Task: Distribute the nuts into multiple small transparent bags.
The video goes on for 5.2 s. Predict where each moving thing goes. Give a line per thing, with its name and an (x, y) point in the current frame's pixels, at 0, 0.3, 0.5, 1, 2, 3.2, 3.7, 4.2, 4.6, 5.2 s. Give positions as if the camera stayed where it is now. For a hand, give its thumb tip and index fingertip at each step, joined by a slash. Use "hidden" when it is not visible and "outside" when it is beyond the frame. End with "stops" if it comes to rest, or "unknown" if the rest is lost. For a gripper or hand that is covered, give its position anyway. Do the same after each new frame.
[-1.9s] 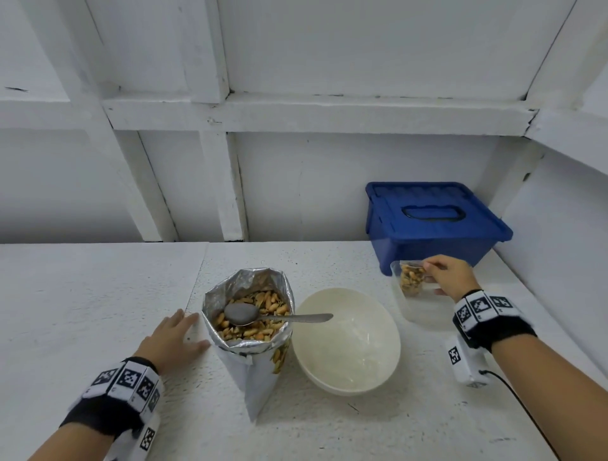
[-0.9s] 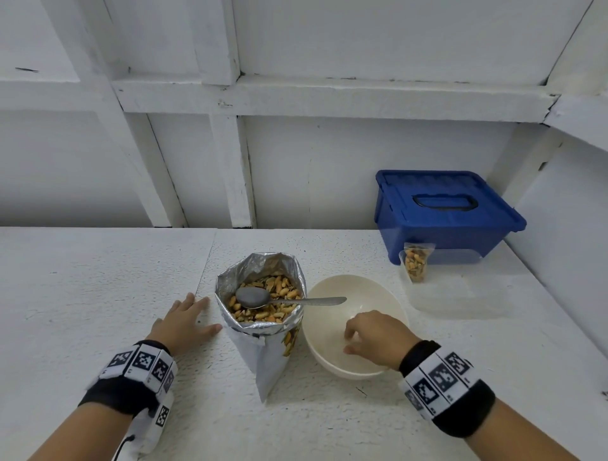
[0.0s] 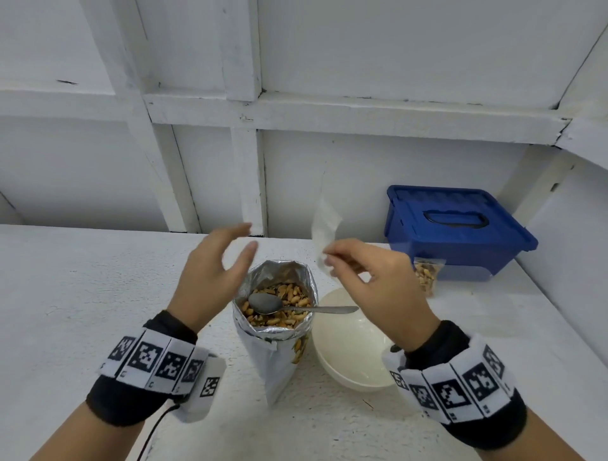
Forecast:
small transparent zip bag: (325, 231) (294, 242) (286, 247) (287, 279) (229, 293) (239, 289) (252, 285) (257, 278) (218, 292) (232, 297)
metal spoon: (297, 308) (297, 308) (297, 308) (297, 308) (298, 277) (330, 274) (328, 260) (295, 242) (317, 253) (308, 293)
left hand: (265, 243)/(253, 221) (318, 264)/(303, 212) (311, 267)/(299, 222) (316, 310)/(302, 246) (249, 312)/(245, 269) (253, 311)/(252, 270) (282, 302)/(274, 260) (287, 297)/(275, 253) (251, 283)/(243, 255) (256, 295)/(252, 263)
right hand: (330, 257)/(321, 250) (309, 272)/(298, 267) (318, 265)/(303, 257) (308, 273)/(283, 265) (331, 245)/(322, 249) (375, 242)/(363, 251) (368, 229)/(354, 237) (317, 192)/(311, 210) (342, 215)/(333, 223) (326, 264)/(315, 277)

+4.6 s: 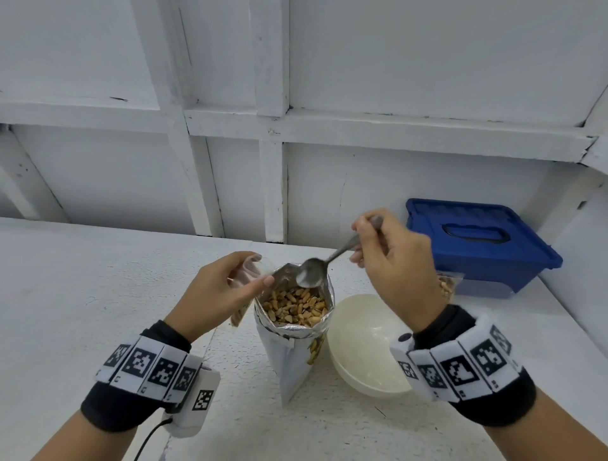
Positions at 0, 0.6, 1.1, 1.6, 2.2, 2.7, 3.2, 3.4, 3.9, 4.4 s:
small transparent zip bag: (243, 287) (256, 292) (253, 288) (277, 278) (282, 278) (243, 286) (250, 296) (249, 296) (254, 287) (273, 279)
metal spoon: (336, 254) (326, 293) (348, 279) (353, 258) (317, 244) (327, 259) (320, 296) (331, 295) (349, 276) (327, 251)
left hand: (274, 280)/(267, 256) (278, 291)/(275, 264) (278, 300)/(280, 264) (307, 296)/(301, 261) (308, 299)/(297, 249) (271, 280)/(268, 255) (276, 290)/(274, 266) (275, 291)/(274, 265) (283, 297)/(273, 267) (300, 291)/(292, 264)
right hand: (361, 220)/(352, 228) (343, 268)/(333, 280) (389, 254)/(376, 260) (394, 230)/(383, 236) (343, 203)/(335, 215) (347, 230)/(339, 235) (330, 276)/(322, 287) (357, 270)/(345, 279) (395, 250)/(382, 256) (363, 211)/(353, 221)

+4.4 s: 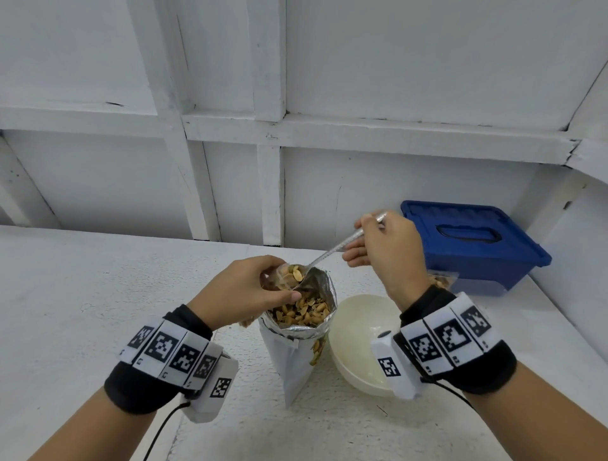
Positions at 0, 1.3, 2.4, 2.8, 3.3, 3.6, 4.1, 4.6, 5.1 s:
small transparent zip bag: (276, 280) (308, 259) (461, 278) (446, 298) stops
small transparent zip bag: hidden hidden hidden hidden hidden hidden (381, 343) (353, 247) (308, 261)
metal spoon: (331, 252) (320, 306) (320, 306) (320, 306) (320, 306) (320, 306) (320, 306) (320, 306) hidden
left hand: (303, 292)/(294, 265) (325, 239)/(299, 231) (233, 316)/(229, 301) (237, 337)/(225, 309) (236, 337)/(225, 310) (236, 339)/(225, 312) (236, 339)/(226, 313) (297, 255)/(290, 232) (338, 280)/(326, 233)
right hand: (364, 213)/(354, 223) (298, 279)/(308, 267) (474, 267)/(468, 266) (462, 293)/(454, 287) (411, 297)/(416, 276) (365, 361)/(365, 342) (381, 344)/(378, 348) (358, 266)/(359, 262) (325, 286)/(317, 280)

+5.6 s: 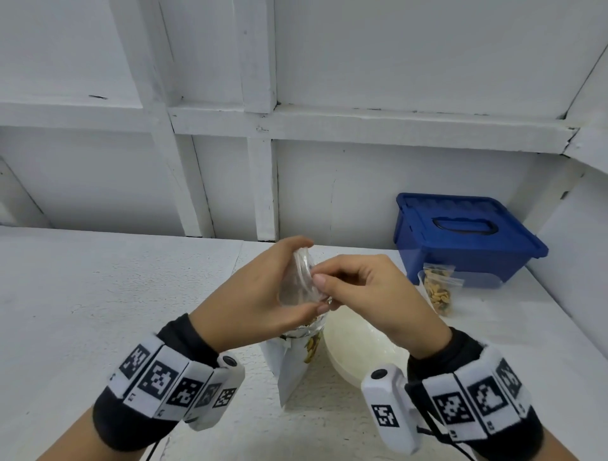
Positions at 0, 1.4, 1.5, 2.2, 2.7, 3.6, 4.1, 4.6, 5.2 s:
small transparent zip bag: (299, 278) (251, 285) (252, 285) (253, 288) (268, 287) (246, 289) (248, 289) (260, 286) (274, 280)
metal spoon: hidden (322, 284) (324, 285) (339, 278) (336, 266) (321, 282) (327, 290) (352, 268) (325, 256)
left hand: (332, 308)/(319, 239) (275, 298)/(263, 268) (276, 301)/(263, 268) (272, 305)/(266, 268) (289, 306)/(284, 266) (281, 292)/(266, 266) (284, 293)/(267, 258) (282, 301)/(275, 265) (303, 299)/(291, 263)
right hand: (314, 276)/(300, 275) (316, 278)/(312, 287) (332, 267)/(325, 280) (375, 254)/(365, 259) (369, 240)/(359, 245) (322, 271)/(315, 276) (355, 265)/(344, 273) (394, 244)/(381, 248) (353, 226)/(343, 236)

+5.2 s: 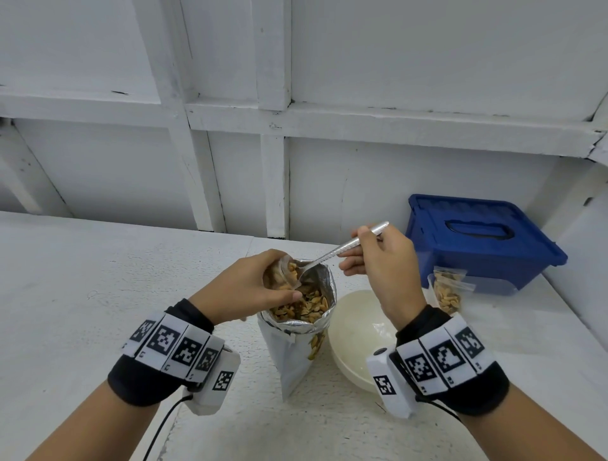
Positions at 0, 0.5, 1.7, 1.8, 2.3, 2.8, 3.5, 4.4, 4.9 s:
small transparent zip bag: (280, 275) (249, 279) (255, 278) (257, 279) (268, 274) (243, 274) (279, 255) (342, 235) (478, 282)
metal spoon: (333, 254) (346, 227) (356, 273) (361, 264) (335, 244) (349, 214) (325, 296) stops
left hand: (308, 295)/(298, 260) (280, 274)/(272, 254) (288, 301)/(281, 267) (295, 303)/(281, 271) (306, 295)/(292, 268) (281, 274)/(280, 249) (310, 235)/(292, 225) (291, 222)/(302, 218) (234, 302)/(232, 290)
right hand: (361, 225)/(351, 234) (371, 204)/(360, 207) (395, 250)/(384, 255) (403, 242)/(391, 246) (366, 210)/(355, 220) (384, 179)/(374, 186) (300, 272)/(316, 263) (359, 214)/(352, 213) (495, 270)/(487, 271)

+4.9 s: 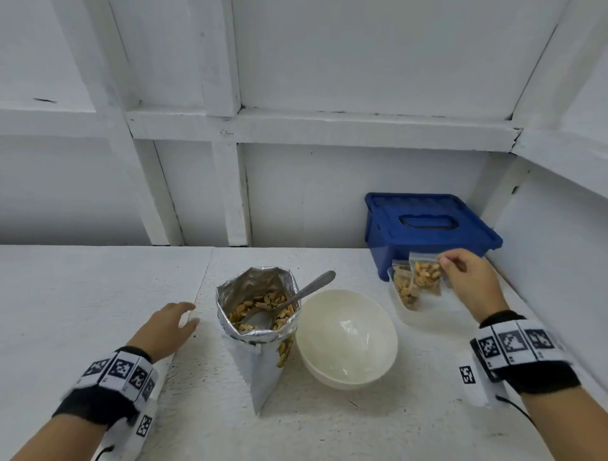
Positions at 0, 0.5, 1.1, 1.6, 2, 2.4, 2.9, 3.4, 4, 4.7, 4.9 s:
small transparent zip bag: (426, 273) (413, 294) (410, 299) stops
small transparent zip bag: hidden hidden hidden (357, 313) (320, 233) (272, 252) (266, 264) (272, 283) (267, 287) (218, 297) (218, 299)
metal spoon: (288, 301) (288, 301) (288, 301) (288, 301) (288, 301) (288, 301) (288, 301) hidden hidden (292, 294) (286, 286)
left hand: (197, 319)/(193, 305) (206, 338)/(193, 312) (207, 338)/(195, 313) (203, 334)/(196, 315) (245, 245)/(240, 220) (286, 279)/(282, 228) (291, 293)/(280, 234) (304, 312)/(282, 241) (295, 305)/(285, 264) (243, 305)/(240, 282) (244, 317)/(237, 275)
right hand: (443, 259)/(437, 261) (425, 291)/(426, 281) (331, 349)/(332, 345) (356, 302)/(351, 305) (329, 253)/(318, 239) (288, 273)/(274, 265) (286, 247)/(276, 249) (291, 272)/(263, 269) (290, 275)/(269, 268) (310, 270)/(301, 278) (299, 268)/(287, 262)

